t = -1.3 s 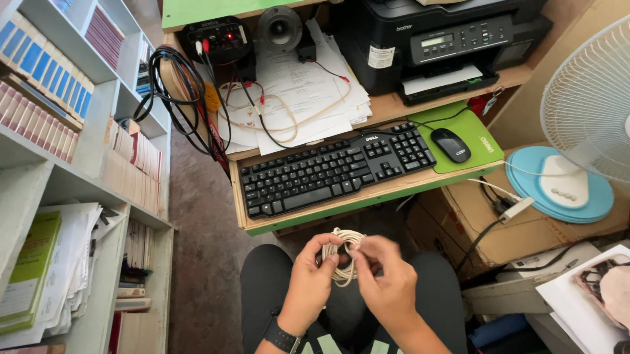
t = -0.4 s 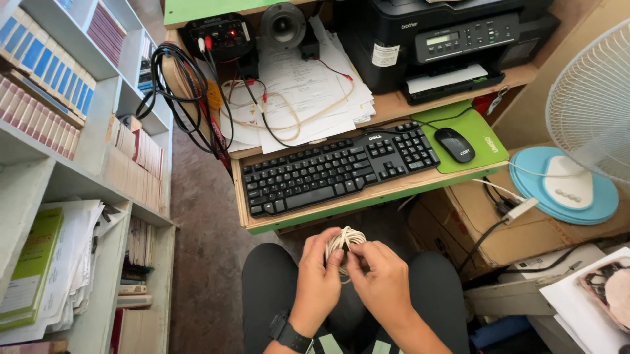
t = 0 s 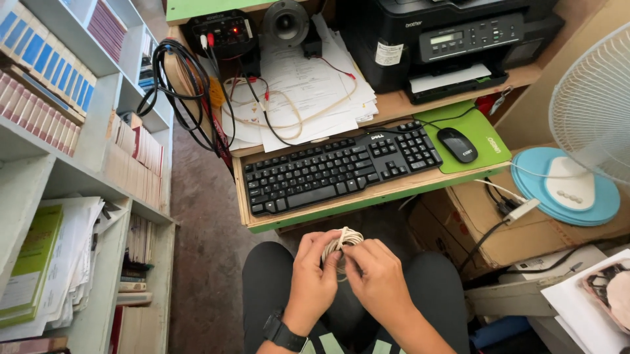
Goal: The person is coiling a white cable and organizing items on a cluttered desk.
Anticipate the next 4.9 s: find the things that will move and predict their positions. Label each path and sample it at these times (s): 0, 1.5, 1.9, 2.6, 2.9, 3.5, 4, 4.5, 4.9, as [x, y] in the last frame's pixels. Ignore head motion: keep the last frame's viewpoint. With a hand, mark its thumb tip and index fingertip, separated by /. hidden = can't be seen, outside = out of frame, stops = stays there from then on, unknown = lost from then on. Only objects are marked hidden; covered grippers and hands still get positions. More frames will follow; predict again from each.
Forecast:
coiled white cable: [343, 244] [353, 272] [339, 271] [353, 265] [358, 268] [364, 253] [356, 216] [380, 238] [360, 241]
left hand: [335, 249]/[342, 232] [343, 267]/[348, 240] [337, 264]/[337, 252] [350, 270]/[355, 254] [353, 274]/[358, 260] [360, 251]/[360, 234] [352, 209]/[350, 197] [385, 234]/[385, 219] [366, 233]/[366, 221]
right hand: [346, 255]/[342, 252] [361, 227]/[357, 228] [397, 213]/[404, 238] [450, 137]/[450, 127] [446, 140]/[444, 131] [447, 137]/[445, 130] [445, 138]/[443, 130] [459, 134]/[466, 120] [405, 246]/[400, 254]

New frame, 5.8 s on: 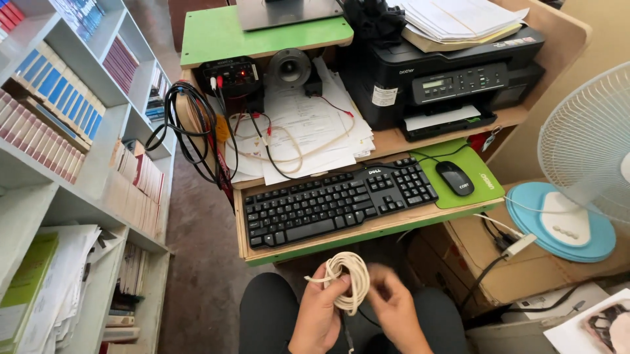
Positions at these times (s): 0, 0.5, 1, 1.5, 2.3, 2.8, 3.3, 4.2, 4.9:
coiled white cable: [348, 280] [354, 273] [303, 293] [193, 325] outside outside outside outside outside
left hand: [349, 272]/[348, 259] [346, 269]/[344, 252] [289, 308]/[281, 273] [198, 320]/[183, 308] outside outside outside outside outside
right hand: [367, 283]/[381, 287] [382, 273]/[375, 255] [308, 307]/[310, 272] [196, 321]/[187, 287] outside outside outside outside outside

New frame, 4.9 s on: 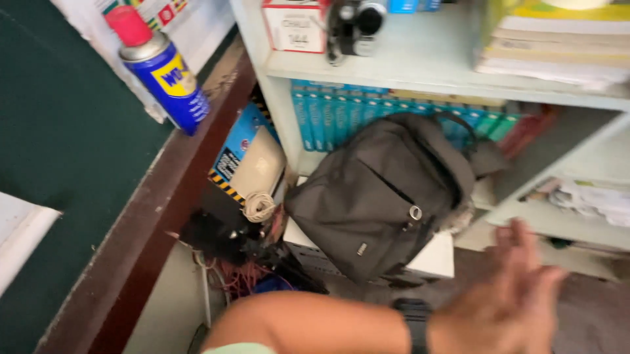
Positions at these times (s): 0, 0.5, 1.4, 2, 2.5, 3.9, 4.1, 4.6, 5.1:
left hand: [541, 302]/[531, 240] outside outside [562, 239]/[560, 242] [524, 236]/[513, 235] [561, 267]/[585, 314] [555, 276]/[568, 298] [584, 272]/[576, 258] [573, 264]/[541, 229]
right hand: [526, 342]/[491, 282] outside outside outside outside/[606, 232] [597, 344]/[612, 273] outside/[601, 256] [610, 292]/[622, 255] [565, 274]/[555, 246]

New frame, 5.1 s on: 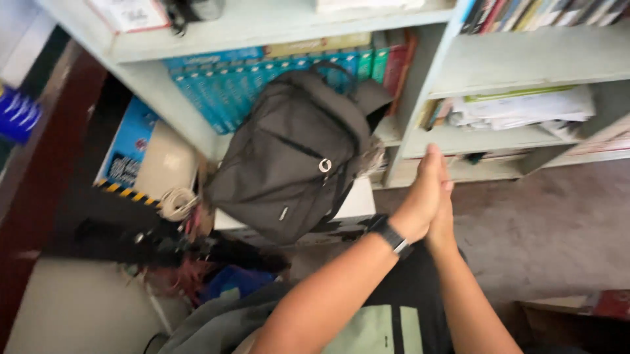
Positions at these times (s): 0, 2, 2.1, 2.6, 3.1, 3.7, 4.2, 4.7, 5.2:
left hand: [444, 169]/[425, 148] [554, 264]/[559, 269] [580, 283]/[567, 273] outside outside outside [542, 271]/[542, 281] [596, 323]/[611, 329] [602, 318]/[621, 332]
right hand: [442, 180]/[437, 159] [563, 278]/[560, 252] [575, 276]/[571, 256] outside/[610, 299] outside/[619, 307] [592, 331]/[557, 311] [604, 335]/[569, 283] outside outside

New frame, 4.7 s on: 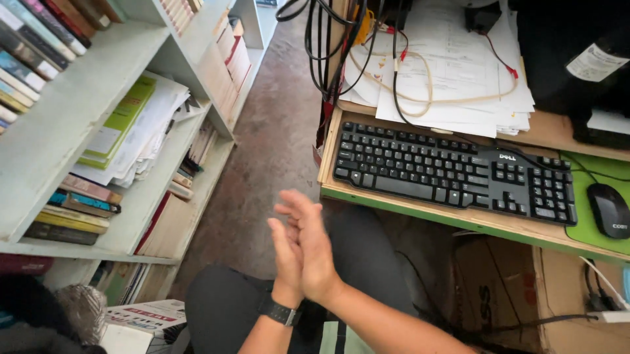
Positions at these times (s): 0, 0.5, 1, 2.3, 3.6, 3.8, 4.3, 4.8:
wooden keyboard tray with green edge: [477, 218] [477, 218] [477, 218] [477, 218] [477, 218] [477, 218] [471, 217] [475, 198]
left hand: [285, 224]/[303, 206] [275, 226]/[303, 205] [274, 237]/[303, 208] [278, 202]/[282, 190] [311, 255]/[308, 243] [327, 239]/[312, 215] [343, 203]/[307, 181] [353, 191]/[313, 170]
right hand: [325, 218]/[290, 190] [308, 280]/[280, 220] [326, 240]/[293, 204] [290, 238]/[259, 196] [474, 247]/[477, 238] [513, 244]/[510, 243] [551, 243]/[599, 260] [546, 221]/[602, 240]

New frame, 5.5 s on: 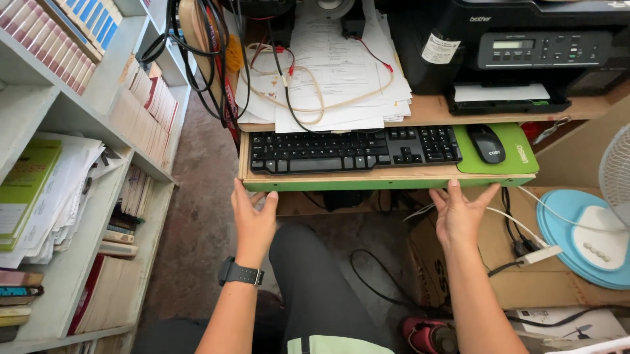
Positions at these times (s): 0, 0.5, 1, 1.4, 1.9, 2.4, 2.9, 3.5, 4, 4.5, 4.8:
black computer mouse: [486, 144] [486, 144] [486, 144] [486, 144] [486, 144] [486, 144] [486, 144] [486, 144] [496, 173] [499, 178] [499, 178]
wooden keyboard tray with green edge: [388, 175] [391, 197] [393, 215] stops
thin black audio cable: [315, 132] [315, 132] [315, 132] [315, 132] [389, 139] [309, 85] [416, 83] [419, 83] [375, 90] stops
left hand: [274, 195]/[235, 183] [257, 205]/[233, 202] [243, 209]/[240, 210] [288, 182]/[285, 175] [327, 133]/[336, 124] [341, 101]/[348, 95] [365, 103]/[364, 97] [367, 113]/[364, 99] [329, 193]/[326, 180] [256, 236]/[225, 217] [260, 229]/[230, 213]
right hand: [454, 180]/[501, 186] [461, 205]/[509, 207] [473, 224]/[512, 223] [460, 170]/[449, 163] [473, 158]/[472, 151] [497, 112]/[489, 108] [505, 94]/[497, 95] [503, 157]/[503, 144] [493, 177]/[499, 159] [508, 227]/[535, 228] [480, 223]/[522, 210]

